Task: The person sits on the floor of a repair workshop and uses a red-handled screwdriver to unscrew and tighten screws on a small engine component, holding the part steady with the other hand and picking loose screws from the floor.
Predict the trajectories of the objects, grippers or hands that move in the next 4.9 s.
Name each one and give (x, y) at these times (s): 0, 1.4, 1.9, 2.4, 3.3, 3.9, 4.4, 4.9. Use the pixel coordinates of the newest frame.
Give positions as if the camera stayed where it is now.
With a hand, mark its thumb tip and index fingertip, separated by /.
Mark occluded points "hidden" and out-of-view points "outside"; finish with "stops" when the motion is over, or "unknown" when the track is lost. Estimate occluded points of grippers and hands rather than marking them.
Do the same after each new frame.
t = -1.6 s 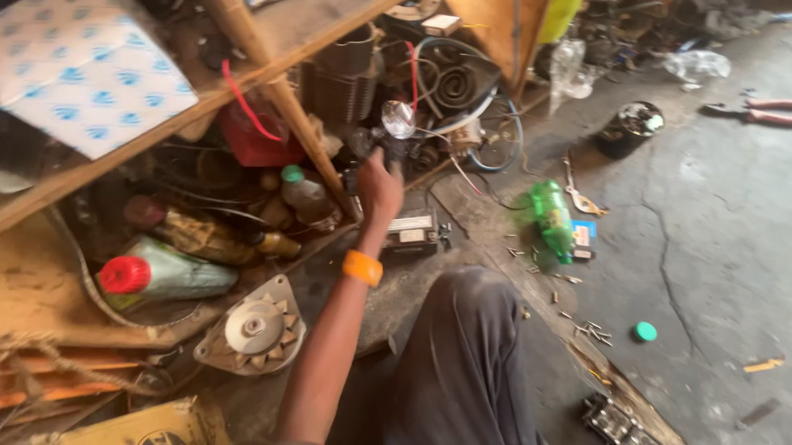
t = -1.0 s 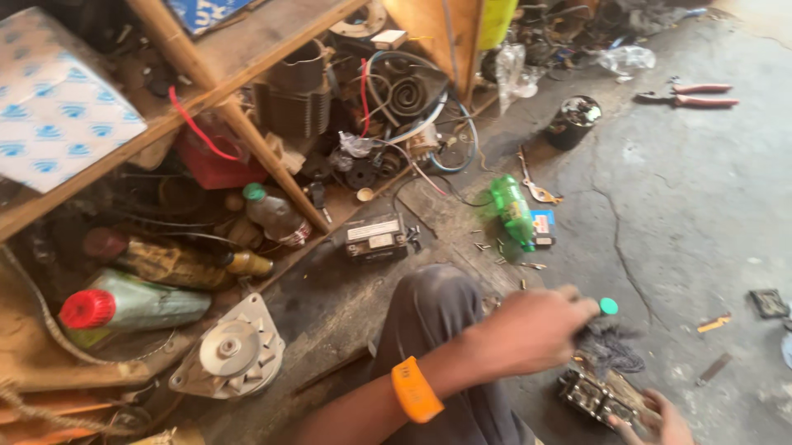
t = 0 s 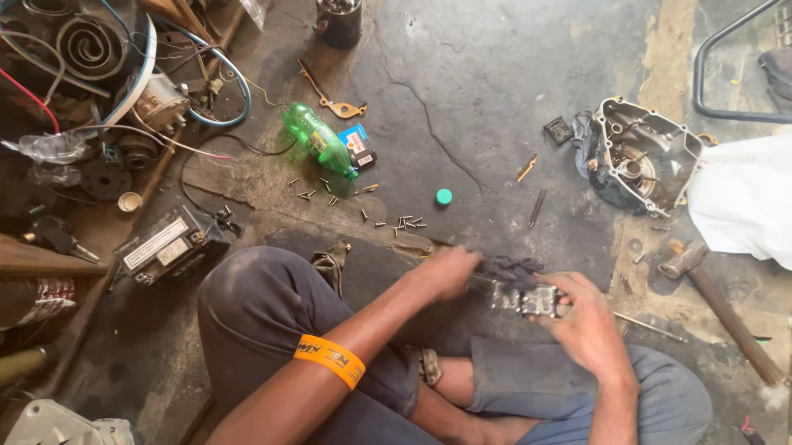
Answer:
red-handled screwdriver: (622, 316) (622, 316) (622, 316) (622, 316) (622, 316) (585, 301) (685, 322) (630, 269)
small metal engine component: (522, 299) (489, 280) (487, 281) (482, 287) (473, 286) (486, 287) stops
left hand: (459, 279)/(471, 261) (458, 271)/(472, 257) (454, 291)/(471, 261) (447, 282)/(451, 277) (434, 221)/(441, 214) (464, 302)/(491, 264) (504, 306)/(516, 266) (512, 279)/(524, 256)
right hand: (535, 320)/(538, 279) (488, 301)/(498, 251) (498, 304)/(516, 252) (497, 309)/(500, 267) (557, 283)/(566, 260) (547, 278)/(546, 280) (697, 308)/(706, 295) unknown

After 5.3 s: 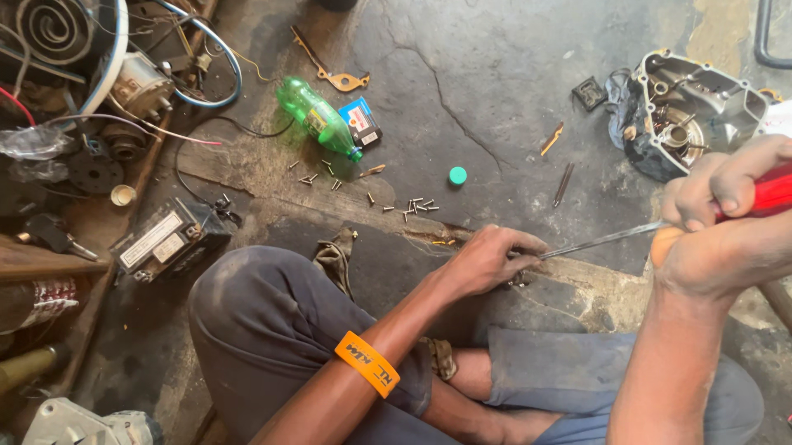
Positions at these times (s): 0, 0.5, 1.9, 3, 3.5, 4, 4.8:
red-handled screwdriver: (652, 227) (604, 234) (620, 269) (644, 339) (665, 401) hidden hidden
left hand: (537, 264)/(546, 246) (534, 266)/(542, 246) (512, 285)/(530, 251) (519, 266)/(532, 251) (514, 264)/(522, 259) (504, 281)/(521, 249) (497, 284)/(515, 245)
right hand: outside/(733, 217) (775, 197)/(707, 221) (766, 259)/(728, 237) unknown

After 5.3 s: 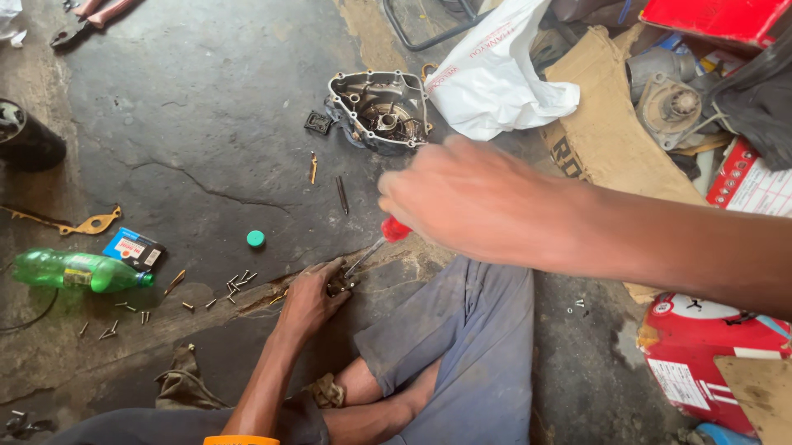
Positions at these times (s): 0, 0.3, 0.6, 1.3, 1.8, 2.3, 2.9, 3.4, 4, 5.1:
red-handled screwdriver: (382, 240) (385, 237) (379, 247) (390, 235) (388, 240) (400, 232) (396, 237) (379, 241) (409, 229) (387, 233)
right hand: (393, 217)/(421, 207) (419, 222)/(397, 195) (399, 229)/(447, 206) (407, 227)/(429, 186) (420, 232)/(443, 196) (433, 200)/(476, 189) (439, 224)/(453, 187) (411, 207)/(441, 192) (453, 202)/(462, 184) (445, 221)/(410, 195)

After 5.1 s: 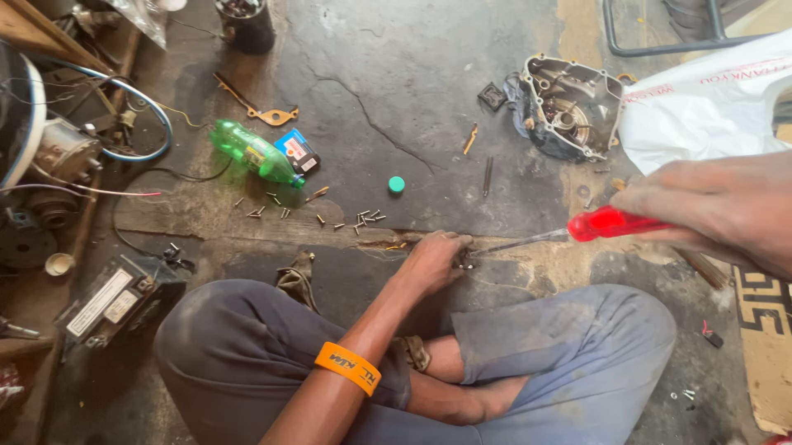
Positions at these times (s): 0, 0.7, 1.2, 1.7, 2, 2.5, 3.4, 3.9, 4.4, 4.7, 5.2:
red-handled screwdriver: (564, 232) (577, 242) (590, 256) (607, 254) (603, 250) (592, 244) (585, 249) (579, 245) (573, 242) stops
left hand: (460, 272)/(470, 241) (455, 275)/(466, 237) (453, 268)/(466, 238) (480, 272)/(486, 255) (487, 268)/(495, 249) (484, 266)/(491, 257) (483, 267)/(490, 258) (471, 271)/(481, 260) (467, 264)/(477, 257) stops
right hand: (649, 249)/(609, 205) (685, 252)/(595, 220) (636, 274)/(627, 264) (684, 273)/(633, 234) (669, 263)/(625, 226) (664, 257)/(627, 222) (638, 260)/(608, 220) (645, 252)/(599, 220) (642, 247)/(592, 213) (648, 250)/(602, 214) (646, 242)/(598, 204)

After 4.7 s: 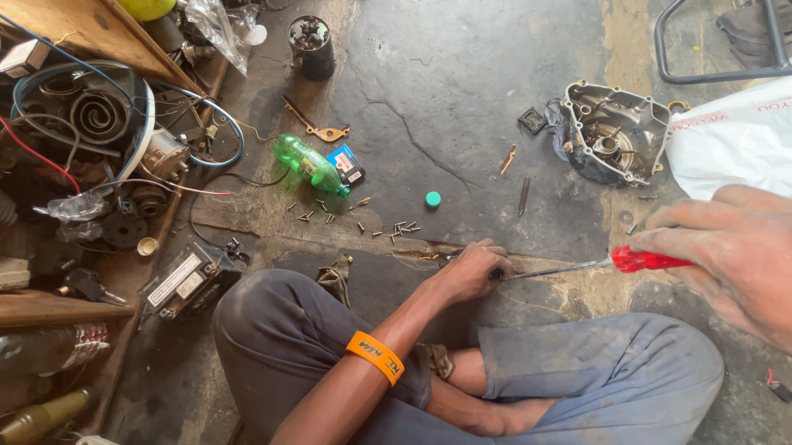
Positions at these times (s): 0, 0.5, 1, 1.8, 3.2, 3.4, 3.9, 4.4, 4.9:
red-handled screwdriver: (605, 262) (603, 258) (596, 261) (624, 276) (579, 217) (567, 227) (589, 227) (582, 222) (604, 230)
left hand: (496, 283)/(505, 277) (497, 283)/(505, 278) (497, 285)/(507, 278) (496, 283)/(507, 252) (489, 277)/(498, 243) stops
right hand: (682, 275)/(633, 236) (680, 266)/(629, 225) (661, 271)/(621, 232) (711, 292)/(664, 259) (647, 165)/(623, 141) (621, 191)/(625, 159) (638, 170)/(679, 135) (639, 188)/(682, 140) (651, 178)/(687, 156)

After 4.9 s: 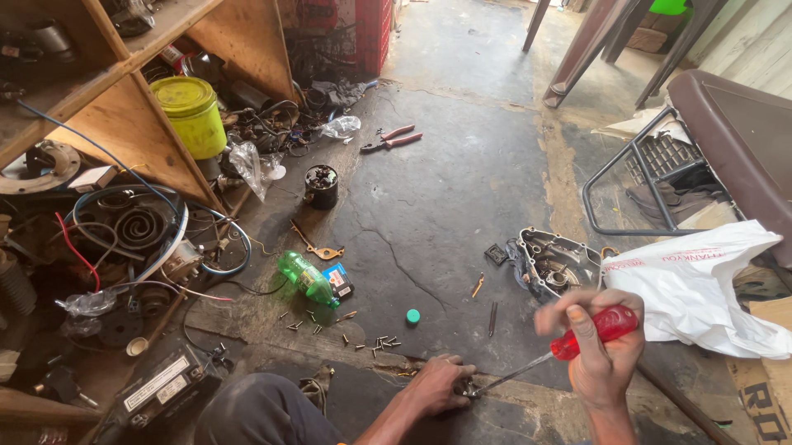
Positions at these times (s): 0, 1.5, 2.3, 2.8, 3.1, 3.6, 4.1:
red-handled screwdriver: (548, 356) (537, 345) (530, 343) (535, 344) (501, 344) (551, 358) (539, 355)
left hand: (465, 405)/(473, 368) (460, 405)/(471, 374) (456, 387)/(473, 368) (466, 408)/(469, 383) (468, 410)/(477, 373) stops
right hand: (576, 316)/(599, 300) (608, 290)/(578, 292) (604, 289)/(573, 308) (602, 279)/(577, 306) (553, 291)/(539, 292) (629, 310)/(611, 317) (632, 318)/(615, 345)

